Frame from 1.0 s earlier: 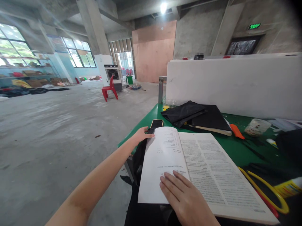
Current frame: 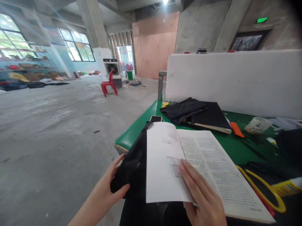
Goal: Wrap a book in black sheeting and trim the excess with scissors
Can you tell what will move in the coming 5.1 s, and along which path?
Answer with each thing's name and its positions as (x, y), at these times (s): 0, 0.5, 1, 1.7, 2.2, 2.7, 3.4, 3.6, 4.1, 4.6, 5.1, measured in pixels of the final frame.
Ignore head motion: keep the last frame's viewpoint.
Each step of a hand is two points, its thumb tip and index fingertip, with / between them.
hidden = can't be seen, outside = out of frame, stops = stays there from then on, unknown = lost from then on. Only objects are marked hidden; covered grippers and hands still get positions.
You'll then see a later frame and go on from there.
white paperback book: (190, 168) (182, 171) (181, 168) (179, 165) (184, 166) (182, 158) (183, 157) (182, 155) (181, 155) stops
black sheeting book cover: (134, 169) (133, 159) (135, 158) (138, 160) (142, 169) (142, 164) (141, 157) (142, 156) (139, 158) stops
left hand: (130, 183)/(124, 155) (120, 178)/(122, 181) (121, 180)/(124, 183) (130, 181)/(133, 180) (140, 194)/(145, 193) unknown
right hand: (189, 191)/(180, 169) (154, 195)/(145, 185) (153, 192)/(146, 181) (143, 201)/(138, 184) (160, 133)/(160, 126) (156, 134)/(156, 128) (158, 133)/(157, 126) (160, 130)/(158, 126) (158, 131)/(155, 126) (152, 127)/(151, 127) (153, 131)/(153, 130)

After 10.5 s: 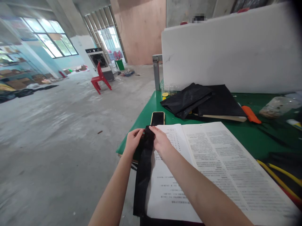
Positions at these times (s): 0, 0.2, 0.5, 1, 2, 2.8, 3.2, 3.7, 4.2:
white paperback book: (197, 166) (197, 165) (197, 165) (196, 171) (210, 184) (209, 182) (209, 181) (210, 180) (208, 178)
black sheeting book cover: (143, 169) (143, 169) (142, 170) (143, 172) (149, 181) (144, 181) (141, 176) stops
right hand: (149, 127)/(152, 127) (149, 126)/(152, 126) (150, 124)/(150, 125) (160, 149)/(159, 137) outside/(206, 224) outside/(209, 221) outside/(195, 222) (198, 225)/(183, 210) (206, 223)/(188, 208)

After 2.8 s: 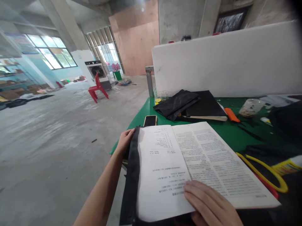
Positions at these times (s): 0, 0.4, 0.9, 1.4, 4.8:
white paperback book: (187, 166) (187, 165) (187, 164) (187, 164) (208, 161)
black sheeting book cover: (133, 172) (131, 170) (132, 169) (133, 169) (148, 161)
left hand: (135, 129)/(138, 132) (136, 126)/(137, 128) (138, 127)/(139, 128) (138, 127)/(137, 128) (112, 164)/(114, 165)
right hand: (199, 205)/(185, 196) (187, 204)/(174, 200) (176, 201)/(165, 191) (183, 199)/(170, 190) (166, 131)/(162, 127)

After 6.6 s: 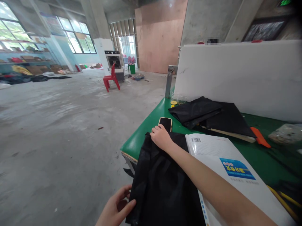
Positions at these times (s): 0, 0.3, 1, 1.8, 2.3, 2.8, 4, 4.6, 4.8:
white paperback book: (229, 178) (229, 178) (229, 178) (229, 178) (229, 178) (229, 178) (229, 178) (228, 184) (231, 182)
black sheeting book cover: (163, 180) (163, 179) (164, 179) (166, 181) (165, 178) (163, 175) (168, 177) (173, 172) (173, 172)
left hand: (135, 198)/(138, 190) (129, 180)/(130, 175) (147, 138)/(152, 132) (146, 140)/(148, 132) (150, 139)/(151, 138) (148, 136)/(147, 133) (170, 148)/(166, 142) (224, 223)/(217, 216) (244, 208)/(240, 213)
right hand: (152, 135)/(153, 137) (151, 136)/(152, 138) (154, 137)/(150, 137) (154, 139)/(151, 138) (153, 141)/(151, 141) (184, 146)/(175, 141) outside outside outside

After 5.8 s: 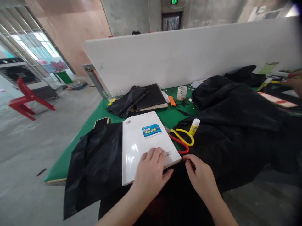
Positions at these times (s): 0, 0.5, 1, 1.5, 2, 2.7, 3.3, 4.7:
white paperback book: (145, 143) (146, 144) (146, 144) (145, 143) (143, 143) (127, 144) (135, 157) (121, 163)
black sheeting book cover: (95, 164) (95, 164) (95, 164) (96, 163) (95, 164) (75, 173) (86, 168) (167, 155)
left hand: (170, 168)/(166, 154) (176, 163)/(173, 149) (173, 162)/(172, 152) (164, 153)/(172, 141) (154, 144)/(157, 137) (95, 152)/(83, 144) (101, 170)/(100, 160) unknown
right hand: (189, 161)/(183, 158) (186, 161)/(179, 158) (190, 160)/(184, 162) (186, 162)/(181, 164) (171, 159)/(170, 169) (158, 159)/(158, 142) (147, 124)/(148, 126) (147, 123)/(148, 127)

